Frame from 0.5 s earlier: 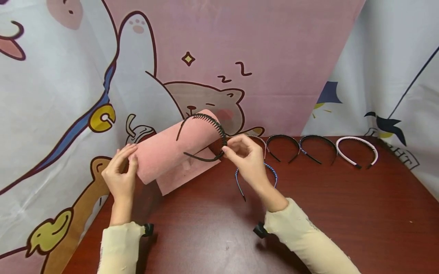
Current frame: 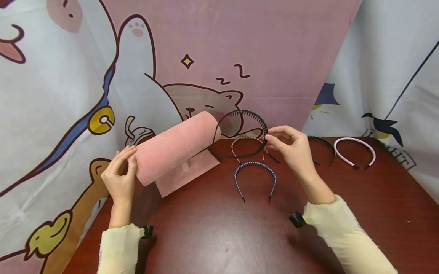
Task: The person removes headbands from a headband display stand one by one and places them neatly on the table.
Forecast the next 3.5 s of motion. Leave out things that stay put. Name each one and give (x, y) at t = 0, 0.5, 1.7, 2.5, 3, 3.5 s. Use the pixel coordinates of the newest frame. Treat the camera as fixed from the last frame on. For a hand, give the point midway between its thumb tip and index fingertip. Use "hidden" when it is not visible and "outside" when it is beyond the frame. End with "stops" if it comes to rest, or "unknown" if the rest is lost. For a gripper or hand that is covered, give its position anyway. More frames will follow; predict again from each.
black toothed headband: (241, 134) (262, 144) (310, 161) (312, 177) (304, 181) (298, 181)
right hand: (272, 135) (292, 137) (323, 143) (322, 156) (319, 162) (312, 163)

